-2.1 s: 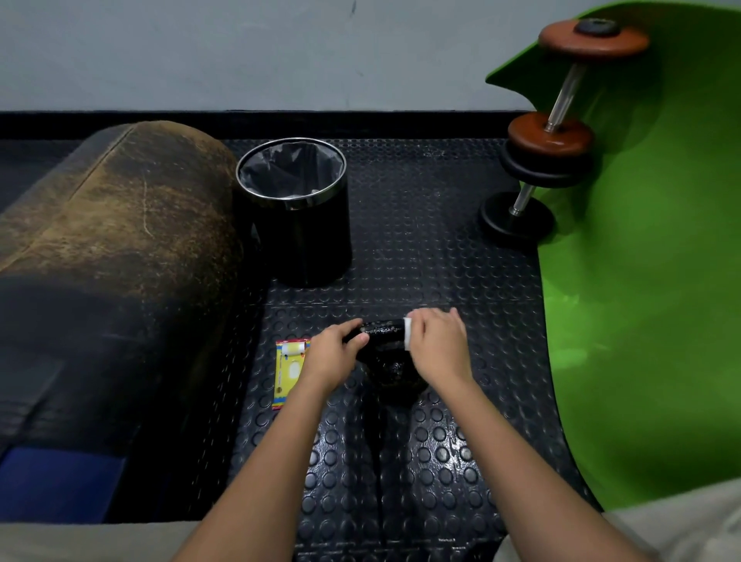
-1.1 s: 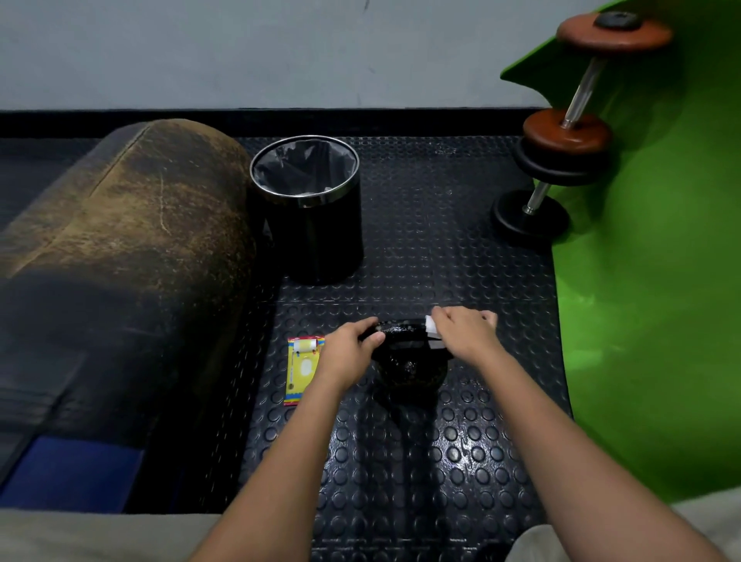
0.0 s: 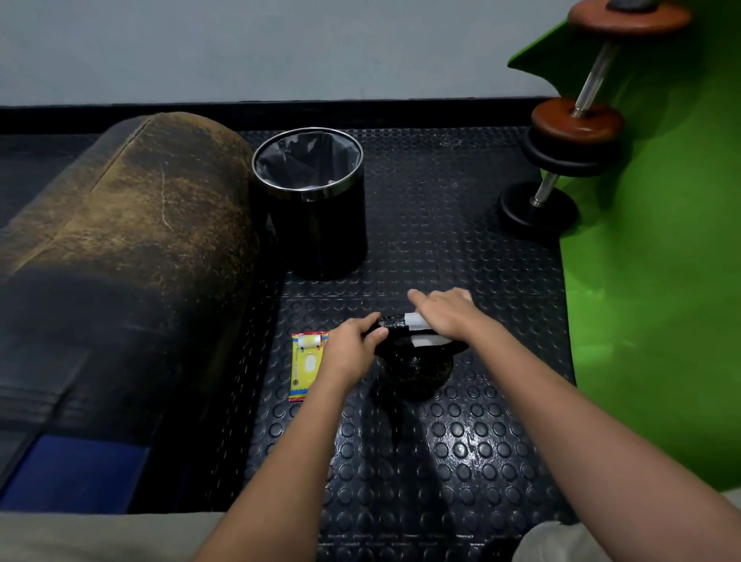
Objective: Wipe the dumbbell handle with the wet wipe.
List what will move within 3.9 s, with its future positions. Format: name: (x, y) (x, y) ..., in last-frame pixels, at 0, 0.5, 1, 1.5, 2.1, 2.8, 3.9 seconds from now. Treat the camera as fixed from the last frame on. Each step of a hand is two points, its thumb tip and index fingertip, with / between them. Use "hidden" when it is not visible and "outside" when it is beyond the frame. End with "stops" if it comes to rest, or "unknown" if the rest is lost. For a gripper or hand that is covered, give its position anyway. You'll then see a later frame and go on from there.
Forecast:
white wet wipe: (418, 324) (413, 326) (443, 317) (450, 325) (444, 326) (446, 325) (453, 324)
right hand: (422, 287)/(422, 313) (420, 295)/(421, 317) (462, 305)/(446, 316) (449, 329)/(462, 311) (478, 312)/(449, 312) (478, 312)/(443, 320) (489, 309)/(451, 324)

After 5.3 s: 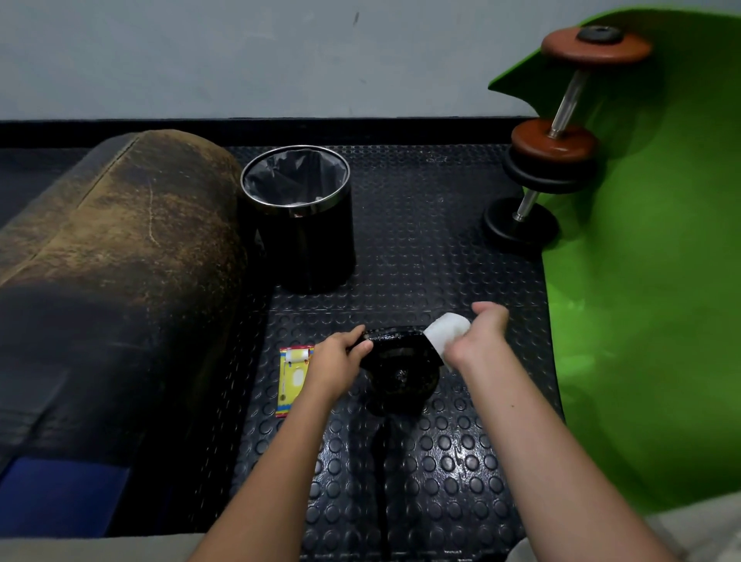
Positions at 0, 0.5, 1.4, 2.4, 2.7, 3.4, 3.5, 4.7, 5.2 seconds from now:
white wet wipe: (445, 331) (423, 333) (435, 338) (427, 337) (411, 337) (400, 341) (419, 335) (422, 342) (424, 341)
right hand: (467, 306)/(451, 312) (431, 323)/(415, 316) (439, 312)/(447, 342) (440, 320)/(433, 343) (424, 316)/(420, 343) (411, 325)/(401, 332) (434, 321)/(425, 337) (432, 315)/(427, 339) (438, 322)/(429, 341)

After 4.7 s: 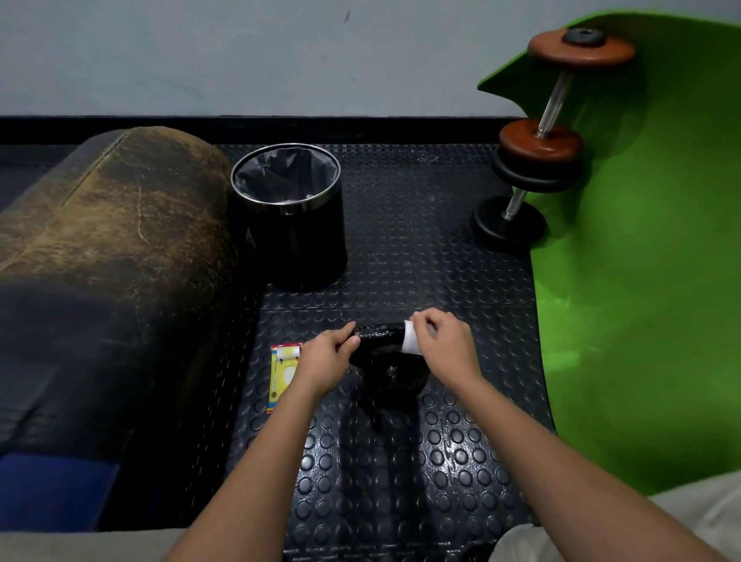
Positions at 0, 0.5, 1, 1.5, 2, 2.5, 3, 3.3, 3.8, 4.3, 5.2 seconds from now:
white wet wipe: (411, 337) (413, 337) (419, 336) (411, 334) (392, 337) (394, 337) (404, 333) (404, 337) (392, 337) (399, 336) (427, 332)
right hand: (421, 311)/(416, 334) (427, 318)/(418, 336) (434, 318)/(423, 339) (423, 315)/(423, 344) (401, 314)/(399, 339) (405, 313)/(403, 342) (417, 308)/(415, 340) (416, 320)/(403, 329) (402, 322)/(392, 332) (411, 319)/(401, 337) (441, 318)/(428, 342)

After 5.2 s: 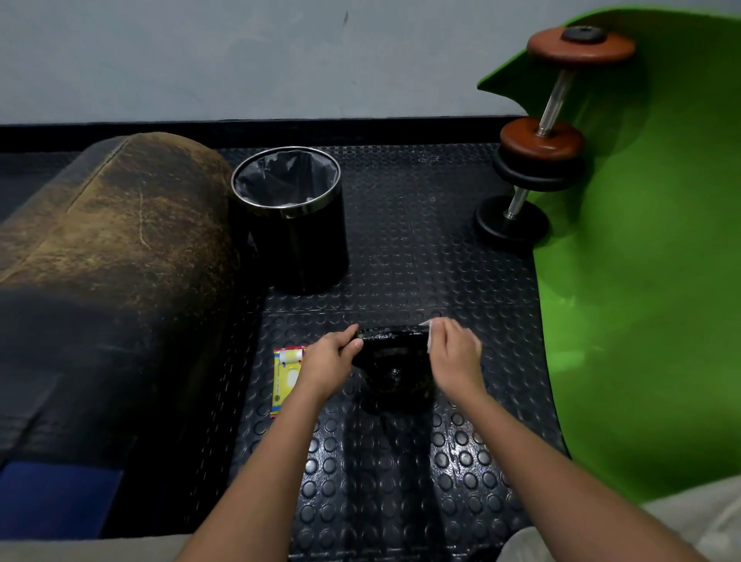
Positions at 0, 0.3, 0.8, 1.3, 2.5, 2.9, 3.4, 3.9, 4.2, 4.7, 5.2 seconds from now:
white wet wipe: (430, 334) (386, 329) (409, 334) (414, 331) (400, 340) (424, 334) (413, 338) (396, 338) (420, 325) (412, 332) (408, 338)
right hand: (443, 319)/(431, 344) (395, 324)/(387, 329) (421, 319)/(409, 334) (427, 319)/(415, 341) (413, 321)/(403, 334) (441, 324)/(428, 321) (429, 333)/(421, 319) (411, 333)/(401, 322) (441, 318)/(437, 343) (429, 324)/(418, 336) (427, 333)/(414, 321)

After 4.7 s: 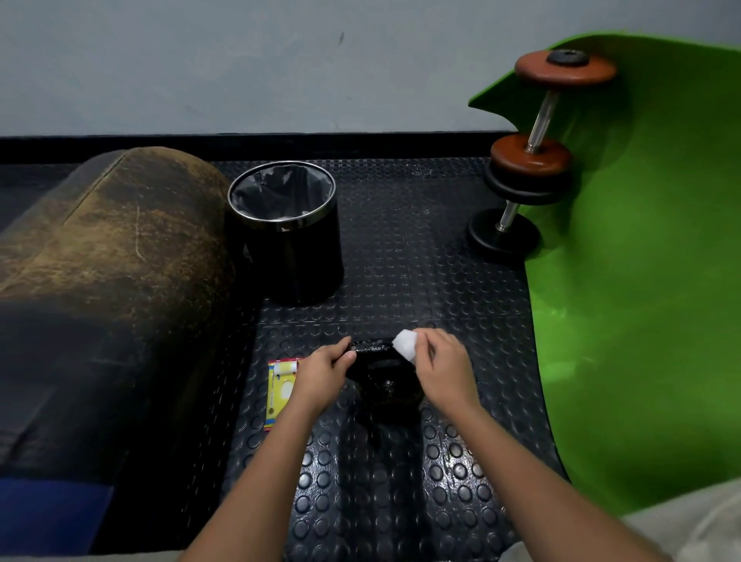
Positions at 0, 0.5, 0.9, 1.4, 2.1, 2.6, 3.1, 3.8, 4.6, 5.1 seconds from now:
white wet wipe: (405, 344) (402, 350) (382, 351) (392, 345) (376, 350) (390, 345) (394, 343) (381, 346) (378, 344) (396, 349)
left hand: (352, 350)/(347, 333) (351, 349)/(347, 333) (351, 349)/(347, 332) (350, 349)/(346, 332) (351, 349)/(347, 332) (351, 350)/(347, 333) (351, 350)/(341, 336) (349, 354)/(343, 336) (353, 341)/(346, 325) (352, 334)/(346, 317)
right hand: (422, 336)/(412, 348) (420, 345)/(407, 333) (395, 343)/(384, 334) (407, 327)/(405, 353) (390, 338)/(383, 346) (406, 331)/(402, 351) (412, 325)/(408, 352) (396, 332)/(394, 351) (393, 332)/(390, 345) (402, 321)/(415, 347)

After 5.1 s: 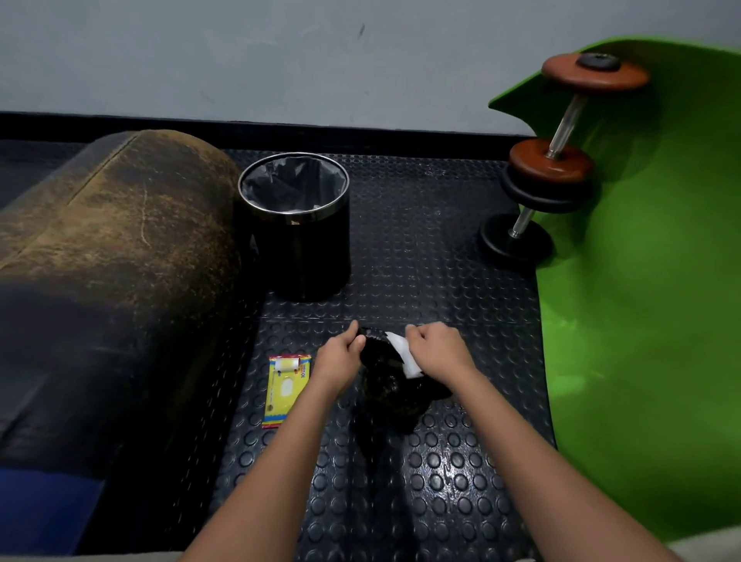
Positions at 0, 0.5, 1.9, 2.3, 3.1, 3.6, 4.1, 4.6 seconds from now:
white wet wipe: (404, 353) (419, 363) (409, 362) (379, 334) (354, 322) (359, 330) (372, 318) (393, 321)
left hand: (359, 335)/(354, 317) (371, 326)/(363, 326) (386, 364)/(371, 348) (389, 367)/(375, 350) (385, 376)/(385, 368) (394, 364)/(376, 351) (389, 367)/(378, 352) (385, 377)/(380, 372)
right hand: (412, 325)/(424, 353) (430, 340)/(433, 363) (414, 345)/(411, 360) (386, 315)/(385, 332) (371, 326)/(369, 323) (368, 319)/(375, 319) (382, 327)/(387, 328) (354, 341)/(357, 331)

